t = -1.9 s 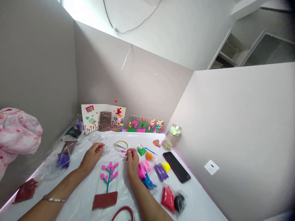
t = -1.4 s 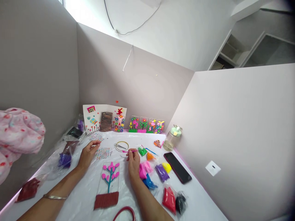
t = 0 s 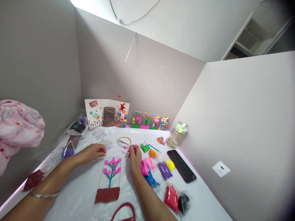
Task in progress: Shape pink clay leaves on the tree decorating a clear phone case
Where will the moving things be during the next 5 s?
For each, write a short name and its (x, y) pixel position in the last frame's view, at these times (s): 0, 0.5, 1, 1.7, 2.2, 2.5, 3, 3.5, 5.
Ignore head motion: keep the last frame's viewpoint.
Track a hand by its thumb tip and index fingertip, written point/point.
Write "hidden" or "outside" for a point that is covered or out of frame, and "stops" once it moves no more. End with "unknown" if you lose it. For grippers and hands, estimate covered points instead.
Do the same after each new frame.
clear phone case with clay tree: (109, 180) (109, 180) (109, 180) (109, 180) (107, 167) (107, 161) (105, 159) (108, 151) (105, 143)
pink sculpting tool: (130, 147) (130, 147) (130, 147) (130, 147) (128, 149) (125, 153) (123, 155) (127, 150) (139, 143)
left hand: (107, 153)/(106, 150) (112, 157)/(112, 154) (112, 159)/(112, 156) (110, 160)/(110, 157) (108, 144)/(109, 143) (108, 140)/(109, 139) (106, 137)/(107, 136) (112, 135)/(112, 136) (104, 130)/(108, 129)
right hand: (131, 145)/(129, 147) (131, 144)/(129, 147) (131, 145)/(129, 147) (131, 144)/(129, 147) (128, 146)/(125, 147) (121, 150)/(119, 152) (115, 156)/(115, 155) (119, 151)/(120, 150) (132, 139)/(130, 136)

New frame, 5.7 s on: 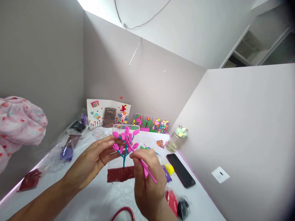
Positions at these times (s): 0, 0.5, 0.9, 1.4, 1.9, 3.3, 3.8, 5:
clear phone case with clay tree: (124, 154) (125, 156) (125, 156) (125, 157) (125, 157) (125, 158) (125, 159) (89, 191)
pink sculpting tool: (142, 161) (140, 161) (141, 160) (141, 160) (141, 160) (140, 162) (139, 169) (173, 178)
left hand: (116, 140)/(122, 137) (118, 142)/(122, 141) (117, 143)/(121, 142) (118, 143)/(122, 142) (118, 143)/(121, 143) (118, 144)/(122, 143) (118, 145)/(121, 144) (13, 187)/(30, 150)
right hand: (138, 160)/(131, 157) (136, 157)/(129, 155) (137, 156)/(131, 153) (138, 156)/(130, 154) (138, 156)/(130, 154) (138, 157)/(129, 155) (137, 158)/(126, 155) (165, 171)/(159, 168)

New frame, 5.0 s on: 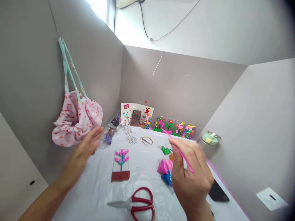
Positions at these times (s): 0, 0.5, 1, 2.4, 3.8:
pink sculpting tool: (179, 151) (239, 166) (255, 170) (154, 159) (154, 159)
right hand: (173, 145)/(168, 141) (211, 153)/(209, 147) (222, 154)/(222, 147) (147, 181)/(150, 183) (151, 184)/(147, 183)

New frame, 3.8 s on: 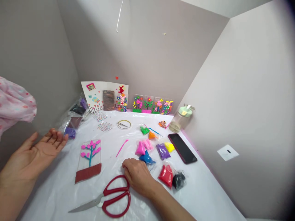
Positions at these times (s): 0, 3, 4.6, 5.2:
plastic bag of green and white packets: hidden (101, 180) (118, 198) (115, 196)
right hand: (127, 170)/(123, 170) (115, 179)/(117, 175) outside (133, 185)/(122, 183)

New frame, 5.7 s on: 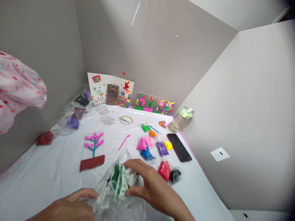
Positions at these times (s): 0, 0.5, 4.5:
plastic bag of green and white packets: (120, 186) (122, 191) (32, 159)
right hand: (123, 199)/(121, 166) (126, 185)/(124, 168) (122, 155)/(117, 149)

